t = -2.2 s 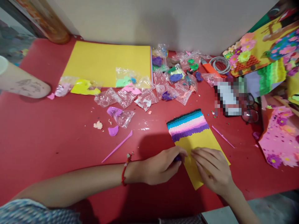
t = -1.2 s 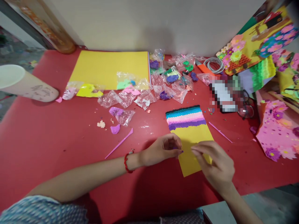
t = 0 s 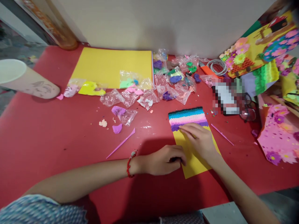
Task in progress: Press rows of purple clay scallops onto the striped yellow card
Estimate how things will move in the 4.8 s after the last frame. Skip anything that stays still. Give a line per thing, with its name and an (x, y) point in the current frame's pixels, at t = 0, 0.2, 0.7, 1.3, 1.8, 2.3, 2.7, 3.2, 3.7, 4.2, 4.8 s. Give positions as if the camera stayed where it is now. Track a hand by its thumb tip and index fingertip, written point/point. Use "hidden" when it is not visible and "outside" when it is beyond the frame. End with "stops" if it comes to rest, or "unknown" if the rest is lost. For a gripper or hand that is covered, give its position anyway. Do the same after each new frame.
lump of dark purple clay: (175, 160) (174, 162) (174, 162) hidden hidden (174, 153) (173, 153) (172, 153) (172, 154) (172, 153) hidden
left hand: (179, 162)/(185, 169) (180, 164)/(186, 172) (180, 163)/(187, 172) (183, 167)/(183, 157) (183, 167)/(181, 154) (180, 153)/(187, 145) (181, 153)/(186, 146) (181, 153)/(185, 152) (179, 155)/(184, 154) (179, 155)/(183, 153) (182, 161)/(184, 157)
right hand: (184, 129)/(180, 130) (181, 129)/(180, 129) (181, 127)/(177, 127) (188, 135)/(178, 129) (189, 136)/(179, 132) (189, 153)/(185, 152) (182, 156)/(180, 158) (191, 132)/(191, 133) (188, 127)/(182, 127) (185, 127)/(180, 127) (192, 135)/(182, 128)

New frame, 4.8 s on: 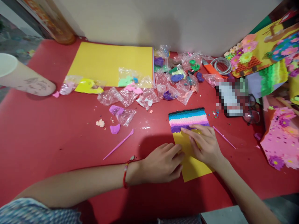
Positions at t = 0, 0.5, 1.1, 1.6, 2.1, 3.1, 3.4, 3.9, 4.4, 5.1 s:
left hand: (181, 165)/(184, 160) (181, 167)/(183, 148) (183, 156)/(187, 150) (188, 150)/(185, 147) (185, 151)/(183, 147) (181, 146)/(184, 142) (179, 144)/(182, 140) (177, 150)/(184, 158) (182, 160)/(188, 164) (181, 164)/(180, 166)
right hand: (193, 137)/(183, 130) (192, 139)/(181, 132) (182, 160)/(179, 159) (194, 151)/(191, 152) (202, 140)/(198, 141) (179, 149)/(179, 149) (183, 144)/(182, 147) (201, 132)/(195, 131) (193, 129)/(192, 130) (187, 129)/(185, 129)

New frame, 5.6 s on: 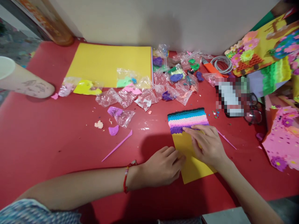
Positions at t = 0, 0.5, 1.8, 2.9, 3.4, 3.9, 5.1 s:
left hand: (181, 165)/(182, 161) (180, 161)/(181, 146) (187, 154)/(184, 156) (187, 152)/(184, 155) (186, 151)/(184, 155) (187, 152)/(184, 157) (186, 153)/(184, 151)
right hand: (193, 137)/(184, 130) (192, 139)/(182, 130) (188, 153)/(183, 152) (190, 130)/(187, 132) (186, 129)/(185, 130) (194, 136)/(185, 129) (194, 148)/(192, 151)

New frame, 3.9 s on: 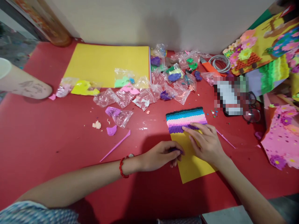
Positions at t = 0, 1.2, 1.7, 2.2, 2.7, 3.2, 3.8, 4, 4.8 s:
left hand: (185, 152)/(183, 157) (184, 152)/(183, 150) (181, 170)/(190, 165) (180, 153)/(185, 142) (181, 158)/(188, 158) (184, 166)/(188, 166) (183, 165)/(187, 165) stops
right hand: (192, 136)/(184, 128) (192, 148)/(190, 150) (193, 136)/(191, 135) (187, 151)/(181, 152) (202, 139)/(198, 138) (192, 133)/(189, 134) (190, 133)/(184, 131) (187, 132)/(185, 132) (192, 138)/(183, 130)

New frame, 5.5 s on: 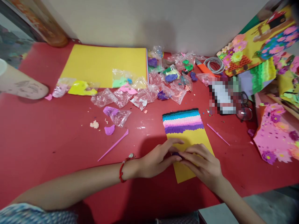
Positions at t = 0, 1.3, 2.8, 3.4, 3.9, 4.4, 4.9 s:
left hand: (179, 157)/(184, 145) (178, 155)/(180, 155) (177, 155)/(180, 155) (177, 155)/(180, 155) (178, 155)/(182, 154) (177, 155)/(180, 155) (176, 152)/(181, 152)
right hand: (184, 159)/(179, 155) (196, 126)/(191, 122) (187, 130)/(185, 130) (185, 130)/(182, 130) (186, 137)/(182, 134) (201, 108)/(198, 106) (205, 110)/(204, 105)

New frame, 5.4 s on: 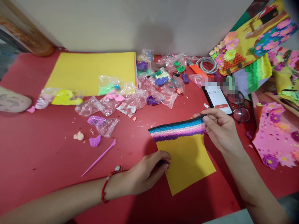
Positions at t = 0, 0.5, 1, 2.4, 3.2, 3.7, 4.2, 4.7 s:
striped yellow card: (184, 151) (174, 153) (171, 154) stops
lump of dark purple clay: (163, 162) (163, 160) (162, 156) (163, 158) (165, 164) (165, 166) stops
left hand: (166, 165)/(171, 165) (167, 163)/(169, 158) (167, 159)/(168, 149) (167, 161)/(165, 153) (169, 170)/(174, 168) (168, 170)/(174, 173) stops
right hand: (202, 116)/(201, 113) (184, 114)/(181, 112) (169, 158)/(162, 154) (170, 163)/(163, 163) (182, 144)/(180, 138) (171, 144)/(171, 142) (176, 145)/(174, 146) (175, 146)/(169, 149)

